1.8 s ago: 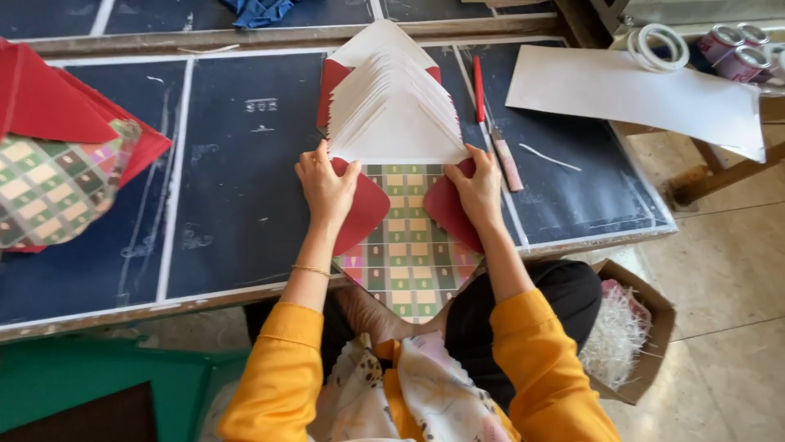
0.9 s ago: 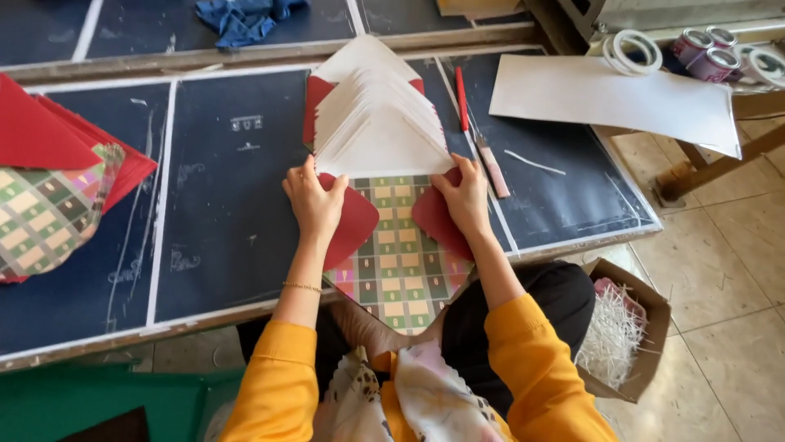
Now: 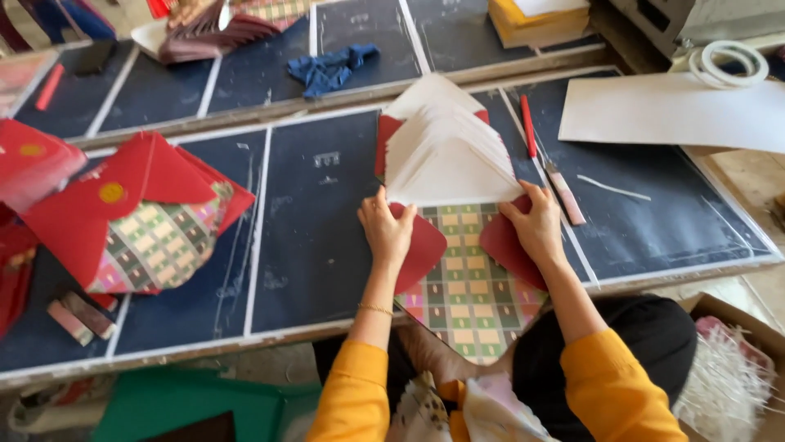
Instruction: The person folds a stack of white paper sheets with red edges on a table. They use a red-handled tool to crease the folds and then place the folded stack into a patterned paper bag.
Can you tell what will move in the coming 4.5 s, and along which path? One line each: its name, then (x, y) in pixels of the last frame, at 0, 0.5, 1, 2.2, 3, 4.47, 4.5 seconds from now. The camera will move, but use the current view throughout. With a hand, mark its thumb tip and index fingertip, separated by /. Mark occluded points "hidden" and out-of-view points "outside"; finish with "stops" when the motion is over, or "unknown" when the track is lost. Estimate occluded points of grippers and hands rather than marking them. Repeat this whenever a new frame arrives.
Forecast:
stack of red envelopes with white flaps and plaid lining: (457, 219) (454, 217) (458, 217) (452, 202) (465, 214) (458, 247) (458, 247)
left hand: (414, 208)/(384, 188) (413, 207)/(383, 189) (414, 205)/(385, 189) (408, 192)/(384, 160) (400, 222)/(388, 201) (492, 292)/(478, 245) (492, 293)/(479, 245)
right hand: (503, 207)/(522, 183) (503, 204)/(520, 181) (504, 204)/(520, 182) (519, 200)/(535, 171) (526, 223)/(538, 224) (507, 218)/(508, 206) (507, 218)/(508, 206)

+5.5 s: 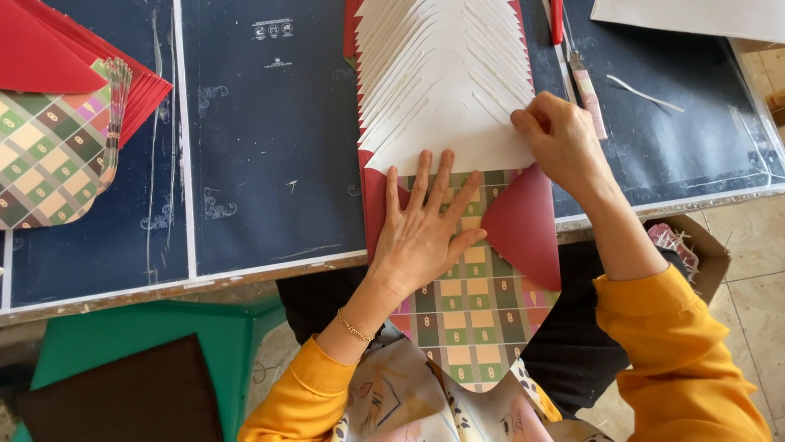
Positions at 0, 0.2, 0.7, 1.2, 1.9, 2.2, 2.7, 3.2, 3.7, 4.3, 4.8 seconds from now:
stack of red envelopes with white flaps and plaid lining: (454, 172) (456, 171) (455, 175) (452, 177) (454, 179) (454, 179) (453, 186) (456, 181) (454, 191) (453, 199) (453, 201)
left hand: (489, 233)/(480, 174) (490, 236)/(479, 168) (490, 240)/(472, 173) (486, 245)/(471, 176) (489, 256)/(474, 185) (488, 255)/(475, 185) (484, 236)/(467, 197) (482, 211)/(476, 153) (480, 224)/(476, 167) (481, 238)/(475, 179) (480, 238)/(474, 180)
right hand: (518, 118)/(525, 128) (535, 109)/(534, 121) (519, 125)/(525, 141) (523, 117)/(530, 124) (525, 94)/(531, 112) (525, 86)/(531, 106) (512, 104)/(522, 104) (521, 81)/(533, 97) (513, 97)/(521, 91) (509, 92)/(522, 109) (514, 70)/(529, 73)

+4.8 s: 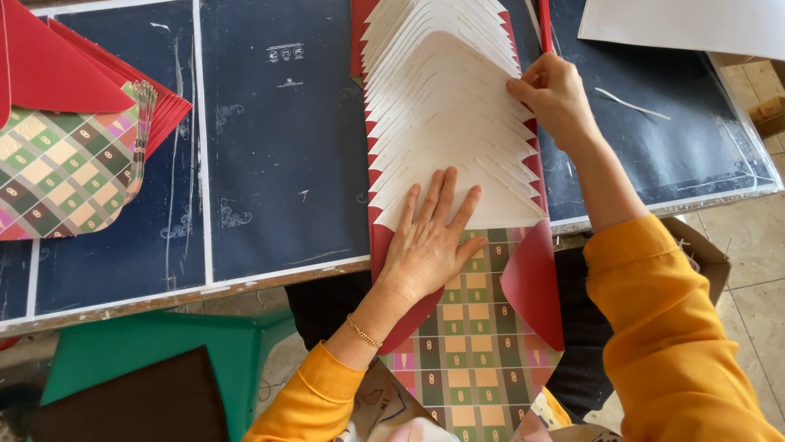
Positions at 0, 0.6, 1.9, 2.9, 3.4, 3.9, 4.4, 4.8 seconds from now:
stack of red envelopes with white flaps and plaid lining: (457, 206) (458, 209) (461, 145) (461, 152) (464, 155) (464, 155) (463, 162) (464, 162)
left hand: (484, 240)/(477, 185) (485, 247)/(477, 195) (486, 176)/(481, 124) (486, 184)/(481, 130) (487, 191)/(483, 139) (488, 192)/(484, 138) (489, 202)/(485, 149) (489, 203)/(485, 149)
right hand: (511, 84)/(526, 86) (483, 105)/(530, 79) (507, 29)/(516, 39) (511, 5)/(516, 19) (508, 12)/(517, 12) (502, 5)/(511, 16) (502, 19)/(505, 28) outside

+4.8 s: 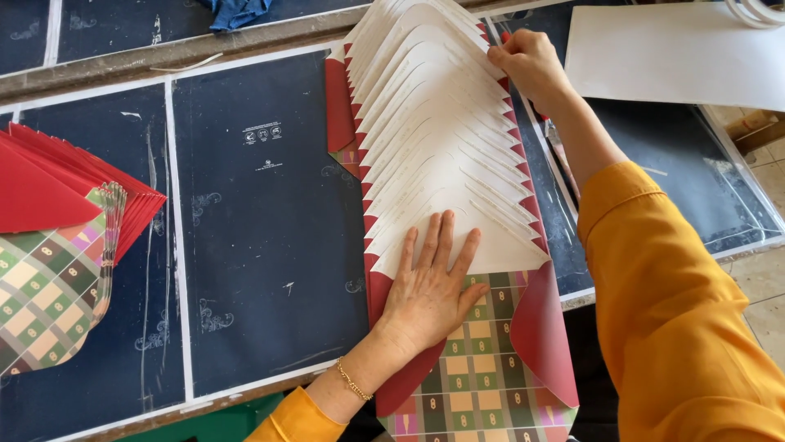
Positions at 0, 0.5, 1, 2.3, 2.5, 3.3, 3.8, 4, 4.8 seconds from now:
stack of red envelopes with white flaps and plaid lining: (456, 236) (456, 247) (455, 264) stops
pink-handled craft knife: (554, 142) (557, 156) (560, 169) (514, 228) (545, 269) hidden hidden hidden (494, 135)
bunch of white tape backing strips: hidden hidden hidden hidden (522, 206) (498, 142) (479, 153) (467, 111) (476, 132)
left hand: (486, 286)/(477, 230) (487, 301)/(479, 244) (483, 295)/(471, 257) (511, 342)/(486, 269) (508, 343)/(484, 265) stops
right hand: (488, 49)/(500, 62) (486, 78)/(495, 77) (554, 167)/(572, 157) (515, 217)/(502, 198) (549, 248)/(532, 220) (518, 148)/(535, 176) (503, 173)/(494, 131) (487, 127)/(479, 101) (501, 126)/(489, 119)

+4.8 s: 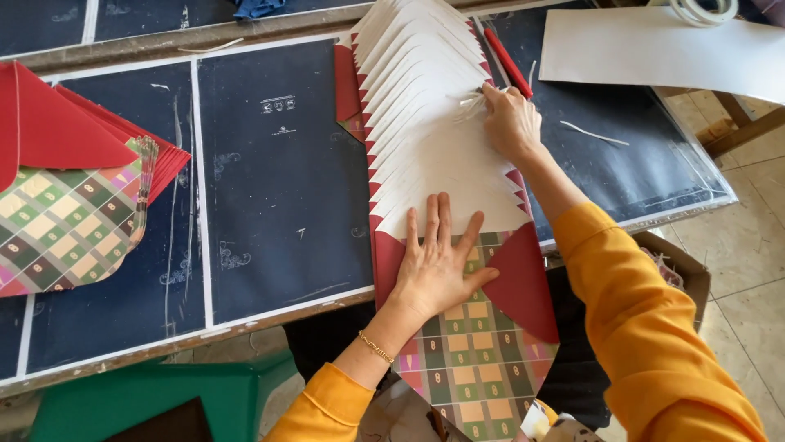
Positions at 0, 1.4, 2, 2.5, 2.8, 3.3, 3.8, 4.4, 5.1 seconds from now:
pink-handled craft knife: (486, 93) (439, 164) hidden hidden hidden hidden hidden hidden hidden
bunch of white tape backing strips: (470, 104) (450, 183) (413, 179) (406, 159) (431, 116) (394, 150) (423, 152) (429, 43) (422, 103)
left hand: (497, 272)/(481, 210) (486, 277)/(470, 234) (486, 278)/(470, 234) (495, 283)/(473, 235) (492, 280)/(473, 227) (492, 278)/(473, 215) (491, 280)/(470, 215) stops
right hand: (491, 97)/(481, 94) (462, 172)/(434, 165) (431, 171)/(399, 161) (424, 167)/(384, 145) (458, 122)/(455, 132) (394, 140)/(376, 119) (440, 123)/(409, 117) (444, 42)/(416, 34) (439, 80)/(407, 68)

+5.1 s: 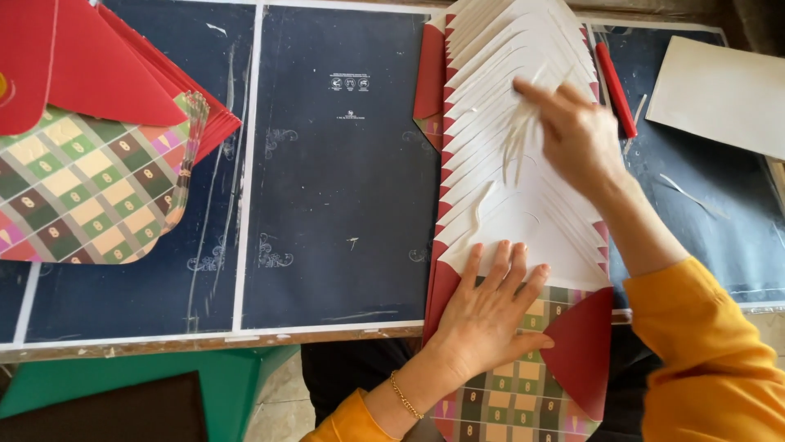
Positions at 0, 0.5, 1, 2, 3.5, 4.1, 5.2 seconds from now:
stack of red envelopes with white flaps and plaid lining: (521, 246) (518, 244) (522, 243) (530, 254) (536, 255) (516, 256) (523, 258)
bunch of white tape backing strips: (521, 125) (488, 77) (494, 86) outside hidden hidden hidden
left hand: (553, 343)/(543, 265) (553, 340)/(544, 265) (553, 341)/(545, 264) (557, 347)/(557, 268) (557, 343)/(555, 272) (537, 331)/(535, 287) (520, 323)/(535, 288)
right hand: (549, 104)/(517, 81) (477, 87)/(464, 65) (529, 64)/(501, 40) outside outside (596, 234)/(566, 212) (665, 237)/(673, 210)

